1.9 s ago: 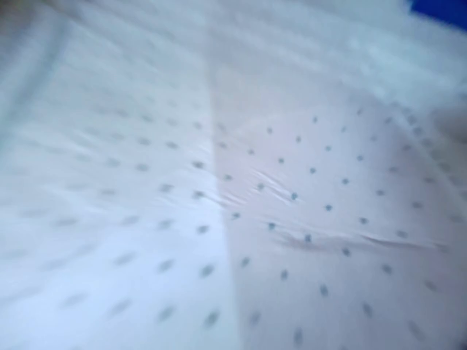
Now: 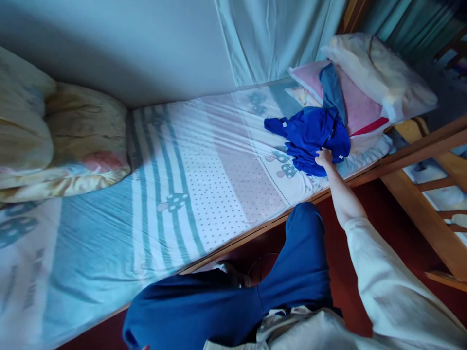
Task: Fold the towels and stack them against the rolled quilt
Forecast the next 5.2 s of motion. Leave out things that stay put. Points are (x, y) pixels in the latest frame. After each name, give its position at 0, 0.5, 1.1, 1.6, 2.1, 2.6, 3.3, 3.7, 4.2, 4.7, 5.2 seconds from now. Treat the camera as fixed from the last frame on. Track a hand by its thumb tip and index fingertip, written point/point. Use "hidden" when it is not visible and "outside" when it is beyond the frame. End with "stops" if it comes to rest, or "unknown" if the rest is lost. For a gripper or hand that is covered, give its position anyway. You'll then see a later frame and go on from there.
blue towel: (318, 142) (317, 127) (346, 86) hidden hidden hidden outside outside outside (162, 226) (168, 191)
right hand: (318, 157)/(315, 152) (329, 105)/(330, 93) unknown

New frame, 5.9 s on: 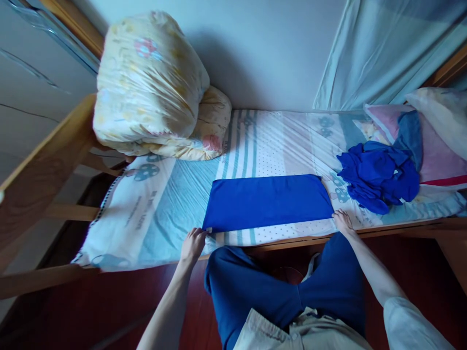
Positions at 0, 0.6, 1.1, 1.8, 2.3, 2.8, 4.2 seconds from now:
left hand: (204, 235)/(210, 234) (242, 214)/(242, 206) (253, 216)/(250, 206) stops
right hand: (336, 217)/(330, 218) (299, 211)/(294, 207) (253, 215)/(249, 204) (310, 201)/(307, 191) (319, 197)/(320, 189) (268, 210)/(269, 198) (268, 209)/(269, 198)

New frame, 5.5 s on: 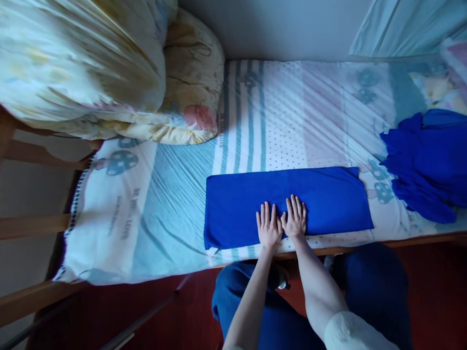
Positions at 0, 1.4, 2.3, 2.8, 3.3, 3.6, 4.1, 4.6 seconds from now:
blue towel: (288, 204) (288, 204) (288, 204) (278, 215) (293, 224) (323, 287) hidden hidden
left hand: (278, 219)/(275, 204) (278, 218)/(275, 203) (300, 245)/(302, 235) (296, 236)/(296, 239) (290, 250)/(290, 252) (253, 290)/(258, 270) unknown
right hand: (286, 212)/(286, 198) (352, 173)/(358, 163) (291, 175)/(288, 173) (285, 171)/(285, 172) (297, 161)/(293, 157) (329, 172)/(328, 170) unknown

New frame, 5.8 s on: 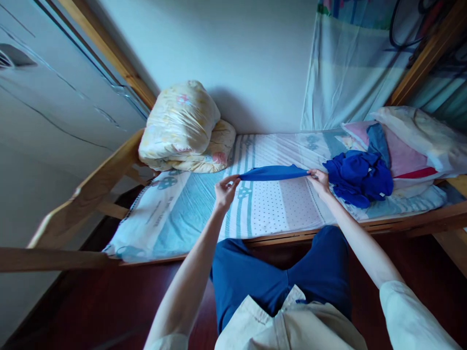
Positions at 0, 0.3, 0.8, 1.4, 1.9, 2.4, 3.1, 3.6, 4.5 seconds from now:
blue towel: (273, 173) (275, 199) (276, 207) (275, 206) (274, 206) (273, 206) stops
left hand: (240, 178)/(238, 177) (255, 220)/(252, 219) (255, 232)/(251, 229) (257, 202)/(256, 204) (256, 187)/(256, 188) (251, 186)/(251, 185) (271, 198)/(268, 191) (262, 210)/(256, 203) (267, 194)/(261, 187)
right hand: (306, 175)/(306, 173) (301, 214)/(301, 213) (300, 224)/(300, 223) (291, 198)/(291, 198) (290, 187)/(290, 186) (289, 182)/(289, 181) (277, 197)/(278, 188) (284, 204)/(287, 195) (271, 194)/(273, 186)

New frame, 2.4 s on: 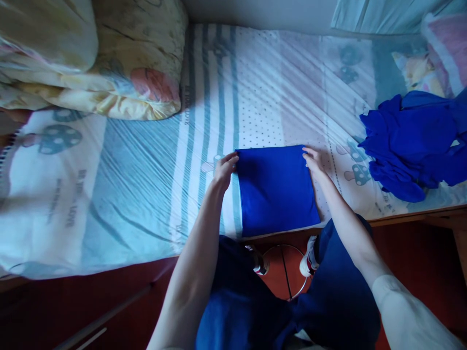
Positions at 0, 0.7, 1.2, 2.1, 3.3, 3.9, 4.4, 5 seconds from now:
blue towel: (276, 189) (274, 188) (274, 188) (274, 188) (279, 192) (280, 199) (278, 196) (278, 195)
left hand: (238, 156)/(238, 151) (274, 180)/(268, 165) (259, 202)/(249, 186) (267, 171)/(256, 155) (244, 230)/(241, 225) (243, 233)/(242, 230) unknown
right hand: (303, 151)/(302, 147) (283, 177)/(284, 161) (295, 190)/(299, 174) (273, 171)/(276, 156) (318, 214)/(318, 208) (319, 220)/(316, 217) (314, 221)/(313, 216) (314, 209)/(313, 207)

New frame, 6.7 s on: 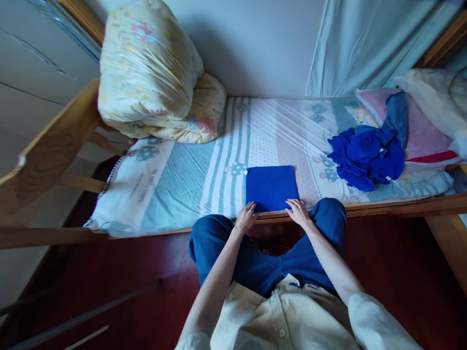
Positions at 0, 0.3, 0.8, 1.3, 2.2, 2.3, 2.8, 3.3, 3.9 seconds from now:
left hand: (256, 212)/(258, 203) (250, 213)/(255, 204) (249, 212)/(255, 206) (246, 215)/(252, 210) unknown
right hand: (288, 207)/(284, 201) (293, 206)/(286, 200) (294, 204)/(289, 202) (297, 208)/(292, 203) (295, 200)/(298, 205) (295, 201)/(298, 206) (294, 201)/(296, 205) (295, 202)/(296, 202) (293, 209)/(287, 201)

